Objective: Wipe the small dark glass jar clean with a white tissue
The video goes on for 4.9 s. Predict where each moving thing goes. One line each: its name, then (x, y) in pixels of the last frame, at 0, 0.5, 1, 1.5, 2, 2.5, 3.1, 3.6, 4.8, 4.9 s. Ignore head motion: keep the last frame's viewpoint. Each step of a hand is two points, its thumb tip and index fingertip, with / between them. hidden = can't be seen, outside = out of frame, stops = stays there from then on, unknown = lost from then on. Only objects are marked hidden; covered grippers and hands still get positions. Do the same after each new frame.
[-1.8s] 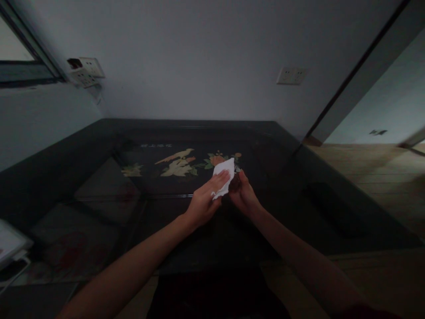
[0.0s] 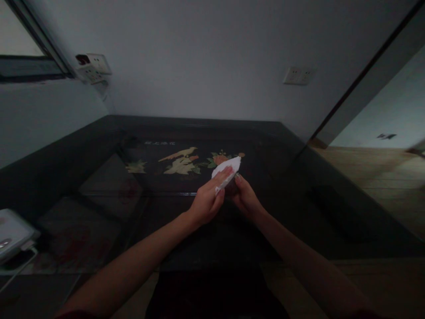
small dark glass jar: (231, 184) (232, 179) (228, 181) (225, 182) (237, 177) (225, 185) (237, 177) hidden (234, 180) (234, 183)
white tissue: (226, 170) (221, 171) (232, 176) (215, 167) (226, 173) (223, 168) (223, 174) (229, 173) (221, 174) (225, 176)
left hand: (223, 190)/(236, 173) (217, 181)/(226, 173) (228, 198)/(244, 181) (216, 172)/(217, 184) (223, 190)/(230, 171) (221, 180)/(229, 174) (220, 183)/(228, 183) (227, 192)/(239, 175) (218, 183)/(224, 187) (220, 188)/(229, 186)
right hand: (234, 176)/(227, 172) (240, 172)/(228, 169) (233, 176)/(228, 175) (231, 178)/(224, 174) (245, 168)/(235, 167) (228, 180)/(222, 176) (247, 167)/(236, 167) (228, 179)/(225, 175) (241, 170)/(232, 169) (240, 170)/(231, 171)

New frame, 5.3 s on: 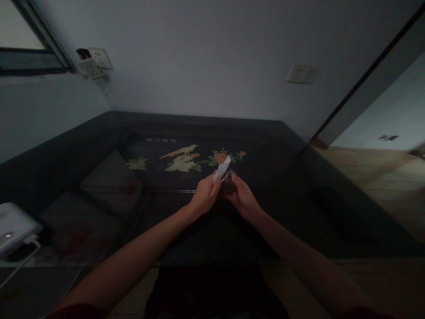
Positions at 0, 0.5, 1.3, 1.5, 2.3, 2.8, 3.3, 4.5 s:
small dark glass jar: (226, 183) (236, 179) hidden hidden (235, 179) (235, 178) (236, 178) (231, 179)
white tissue: (222, 167) (226, 173) (232, 178) (231, 177) (226, 169) stops
left hand: (220, 177)/(225, 182) (221, 185)/(231, 178) (226, 191)/(236, 171) (226, 190)/(236, 172) (223, 180)/(228, 184) (222, 178)/(229, 174) stops
right hand: (231, 175)/(225, 175) (243, 168)/(233, 167) (237, 170)/(231, 172) (239, 170)/(232, 170) (243, 168)/(234, 168) (243, 168)/(235, 167) (244, 167)/(235, 165) (237, 172)/(230, 173)

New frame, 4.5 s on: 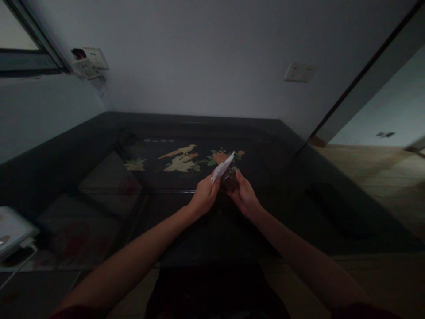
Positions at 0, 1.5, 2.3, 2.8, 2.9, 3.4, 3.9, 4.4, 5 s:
small dark glass jar: (229, 178) (236, 174) (222, 181) (235, 174) (235, 175) (227, 178) (220, 181) (232, 176) (226, 180)
white tissue: (223, 166) (222, 170) (215, 163) (221, 173) (223, 174) (227, 172) (216, 162) (218, 174) (219, 166)
left hand: (220, 178)/(226, 171) (219, 181)/(226, 180) (215, 170)/(218, 183) (222, 185)/(226, 169) (226, 189)/(228, 167) (222, 182)/(233, 169) (209, 166)/(216, 173) (221, 184)/(229, 178) (220, 177)/(225, 183)
right hand: (235, 171)/(229, 172) (246, 164)/(235, 164) (228, 176)/(221, 175) (246, 165)/(234, 165) (244, 166)/(232, 165) (227, 176)/(222, 174) (230, 175)/(220, 175) (243, 166)/(230, 168) (231, 174)/(224, 174)

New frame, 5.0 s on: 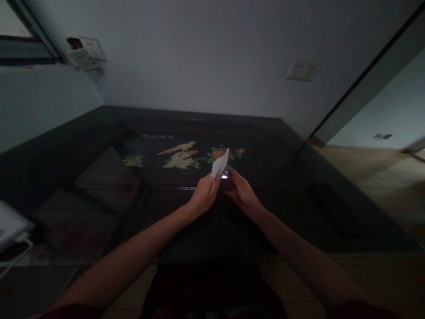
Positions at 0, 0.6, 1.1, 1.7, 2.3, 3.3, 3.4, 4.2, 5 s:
small dark glass jar: (226, 178) (234, 172) (226, 181) (232, 173) (233, 180) (234, 175) (233, 176) (232, 173) (225, 182)
white tissue: (220, 164) (220, 167) (222, 166) (215, 165) (228, 170) (224, 171) (224, 171) (218, 166) (222, 166)
left hand: (220, 175)/(225, 180) (219, 178)/(226, 181) (221, 177)/(228, 173) (216, 173)/(220, 183) (223, 186)/(233, 168) (223, 181)/(229, 177) (224, 182)/(230, 175) (219, 174)/(223, 182) (220, 175)/(226, 178)
right hand: (232, 172)/(224, 172) (246, 163)/(232, 164) (229, 174)/(222, 174) (247, 163)/(232, 165) (237, 168)/(227, 169) (242, 165)/(230, 167) (240, 166)/(229, 169) (243, 165)/(231, 167) (227, 174)/(222, 174)

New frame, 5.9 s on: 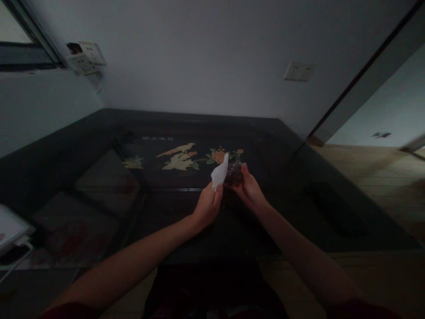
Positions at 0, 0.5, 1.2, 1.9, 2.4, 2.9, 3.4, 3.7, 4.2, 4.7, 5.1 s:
small dark glass jar: (234, 174) (226, 182) (232, 173) (231, 174) (227, 177) (225, 180) (230, 179) (229, 178) (230, 177) (232, 176) (226, 179)
left hand: (222, 183)/(228, 179) (221, 179)/(228, 178) (220, 177)/(227, 179) (219, 179)/(221, 190) (217, 176)/(220, 187) (219, 179)/(223, 185) (219, 182)/(222, 190) (217, 181)/(219, 189) (218, 180)/(220, 189) (218, 182)/(219, 192) (217, 176)/(219, 188)
right hand: (243, 165)/(231, 167) (228, 173)/(223, 175) (243, 164)/(231, 167) (240, 165)/(230, 168) (232, 170)/(226, 172) (232, 171)/(225, 172) (235, 168)/(227, 171) (234, 169)/(226, 173) (237, 167)/(228, 170) (239, 166)/(230, 169) (229, 172)/(224, 173)

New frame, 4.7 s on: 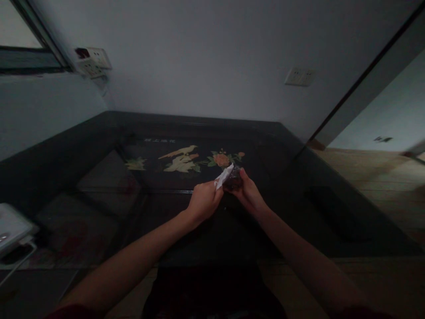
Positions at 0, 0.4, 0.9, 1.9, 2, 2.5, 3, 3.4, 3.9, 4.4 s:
small dark glass jar: (233, 179) (227, 182) (233, 176) (235, 173) (238, 170) (256, 158) (254, 166) (252, 168) stops
white tissue: (224, 176) (220, 169) (223, 176) (218, 169) (215, 172) (222, 183) (223, 186) stops
left hand: (219, 185)/(220, 194) (218, 179)/(220, 190) (220, 185)/(224, 191) (210, 171)/(215, 179) (208, 170)/(214, 175) (215, 177)/(217, 175) (222, 185)/(221, 176) stops
right hand: (240, 169)/(231, 171) (230, 175)/(226, 175) (240, 168)/(233, 170) (243, 165)/(239, 165) (245, 164)/(243, 161) (249, 164)/(261, 149) (247, 171)/(254, 159) (246, 173)/(252, 159) (245, 173)/(249, 160) (243, 173)/(248, 160)

